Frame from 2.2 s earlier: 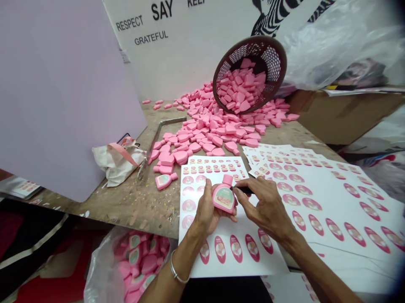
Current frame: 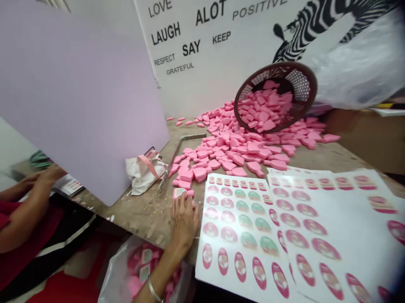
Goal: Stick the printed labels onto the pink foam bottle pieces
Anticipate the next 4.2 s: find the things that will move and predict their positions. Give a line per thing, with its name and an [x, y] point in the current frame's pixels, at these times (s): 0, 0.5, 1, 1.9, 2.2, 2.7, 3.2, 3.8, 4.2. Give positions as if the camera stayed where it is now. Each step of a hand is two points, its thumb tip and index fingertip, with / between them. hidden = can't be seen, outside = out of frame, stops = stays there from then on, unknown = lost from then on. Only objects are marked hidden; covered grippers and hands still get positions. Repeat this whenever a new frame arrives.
black tweezers: hidden hidden hidden [270, 239] [269, 245] [271, 244] [296, 246] [265, 246] [262, 243]
pink foam bottle: [182, 194] [171, 204] [160, 214] stops
green printed label: [249, 241] [249, 241] [249, 241] [249, 241] [249, 241] [249, 241] [266, 237] [240, 244] [242, 244]
left hand: [196, 207]/[195, 197] [180, 198]/[178, 193] [195, 183]/[190, 179] [248, 233]/[244, 232] [247, 232]/[242, 228] [245, 231]/[240, 227] [231, 224]/[237, 226] [221, 220]/[243, 227] [235, 227]/[241, 229]

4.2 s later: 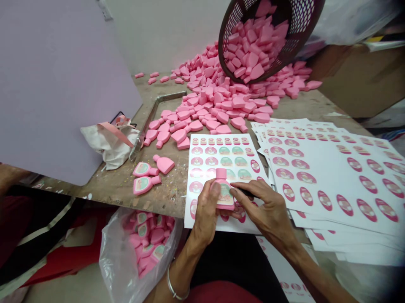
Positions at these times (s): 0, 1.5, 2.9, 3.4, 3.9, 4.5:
black tweezers: [244, 191] [268, 187] [266, 191] [273, 194] [264, 193] [206, 183]
pink foam bottle: [222, 192] [163, 189] stops
pink foam bottle: [165, 165] [149, 154] [239, 190] [240, 192] [241, 191] [136, 173]
green printed label: [225, 194] [161, 188] stops
green printed label: [248, 190] [248, 190] [250, 191] [244, 194] [242, 195] [137, 175]
left hand: [219, 182]/[224, 182] [145, 142]/[162, 147] [248, 181]/[245, 183] [222, 176]/[244, 180] [239, 180]/[246, 183] [150, 169]/[147, 165]
right hand: [234, 190]/[231, 186] [255, 190]/[256, 181] [260, 189]/[265, 190] [257, 190]/[252, 185] [254, 190]/[250, 185] [198, 193]/[199, 171]

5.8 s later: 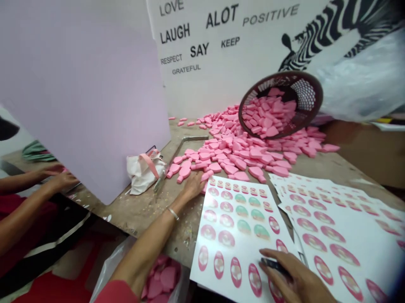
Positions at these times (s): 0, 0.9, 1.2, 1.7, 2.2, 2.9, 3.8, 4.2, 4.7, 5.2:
black tweezers: [274, 265] [259, 225] [263, 227] [267, 229] [267, 234] [261, 231] [269, 230] [306, 232] [283, 228] [284, 232]
pink foam bottle: hidden [198, 206] [198, 206] [198, 206] [198, 206] [198, 206] [198, 206] [202, 200] [240, 227] [261, 231]
left hand: [205, 180]/[205, 177] [244, 226]/[238, 222] [244, 224]/[237, 219] [242, 223]/[235, 218] [223, 214]/[241, 218] [220, 213]/[240, 217] [165, 285]/[164, 263] [206, 206]/[205, 204] [239, 216]/[243, 217] [268, 224]/[264, 224]
right hand: [267, 265]/[262, 251] [258, 223]/[258, 225] [261, 225]/[262, 228] [256, 224]/[264, 228] [249, 226]/[245, 222] [246, 225]/[244, 220] [253, 226]/[253, 216] [288, 224]/[287, 217] [279, 227]/[280, 227] [276, 230]/[280, 231]

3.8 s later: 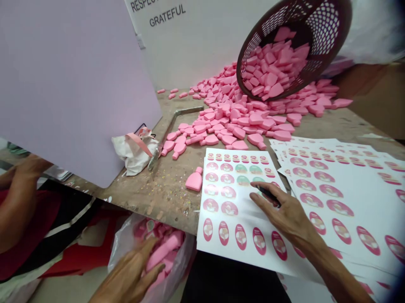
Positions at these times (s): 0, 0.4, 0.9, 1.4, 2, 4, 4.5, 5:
black tweezers: [268, 195] [309, 194] [284, 191] [284, 195] [303, 197] [289, 201] [297, 203] [306, 206]
pink foam bottle: [194, 181] [199, 174] [238, 195] [260, 197] [256, 194] hidden hidden hidden
pink foam bottle: hidden hidden hidden hidden hidden [180, 144] [190, 163] [192, 182]
left hand: [167, 251]/[166, 233] [204, 179]/[203, 177] [237, 185]/[241, 185] [268, 190]/[264, 190] [240, 180]/[260, 187] [185, 148]/[177, 144] [193, 165]/[189, 156] [188, 175]/[179, 175]
right hand: [251, 194]/[252, 184] [290, 188]/[289, 181] [279, 191]/[280, 191] [276, 194]/[280, 195] [282, 191]/[278, 185] [279, 207]/[283, 194] unknown

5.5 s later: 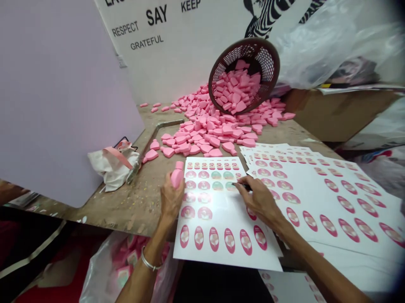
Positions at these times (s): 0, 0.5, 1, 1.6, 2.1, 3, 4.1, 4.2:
black tweezers: [242, 185] [230, 186] [229, 190] [230, 193] [228, 193] [229, 192] [229, 195] [229, 195]
pink foam bottle: [177, 176] [208, 190] [207, 195] [207, 194] [206, 193] [209, 193] [210, 199] [210, 199]
green printed label: [217, 186] [217, 186] [217, 191] [209, 194] [208, 195] [210, 196] [212, 200] [212, 200]
left hand: [186, 180]/[181, 176] [214, 184]/[212, 186] [213, 189]/[210, 190] [194, 183]/[213, 187] [193, 183]/[212, 188] [197, 187]/[212, 191] [194, 186]/[217, 188] [194, 186]/[217, 188]
right hand: [237, 185]/[238, 186] [227, 185]/[228, 187] [221, 188]/[228, 189] [216, 189]/[215, 187] [215, 190]/[213, 189] [217, 193]/[218, 190] [215, 194]/[218, 200] [215, 194]/[218, 200]

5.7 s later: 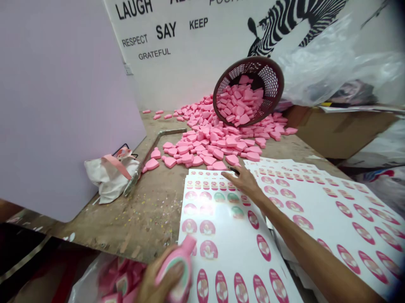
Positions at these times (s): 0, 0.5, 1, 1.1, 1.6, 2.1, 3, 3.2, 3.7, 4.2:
black tweezers: [234, 170] hidden hidden hidden [249, 207] [252, 210] [271, 211] [260, 217] [255, 223] [253, 219]
pink foam bottle: [232, 160] [227, 171] [219, 187] [217, 191] [231, 214] [231, 214] [230, 215] [232, 219] stops
green printed label: [237, 211] [237, 211] [237, 211] [237, 211] hidden hidden [247, 207] [236, 216] [231, 222] [233, 220]
left hand: [180, 260]/[179, 247] [161, 242]/[165, 237] [219, 189]/[221, 191] [222, 185]/[225, 187] [238, 206]/[235, 210] [238, 206]/[236, 209] [224, 200]/[235, 209] [215, 200]/[236, 207] [213, 201]/[236, 206] [242, 219]/[241, 211]
right hand: [223, 174]/[227, 169] [219, 170]/[221, 161] unknown

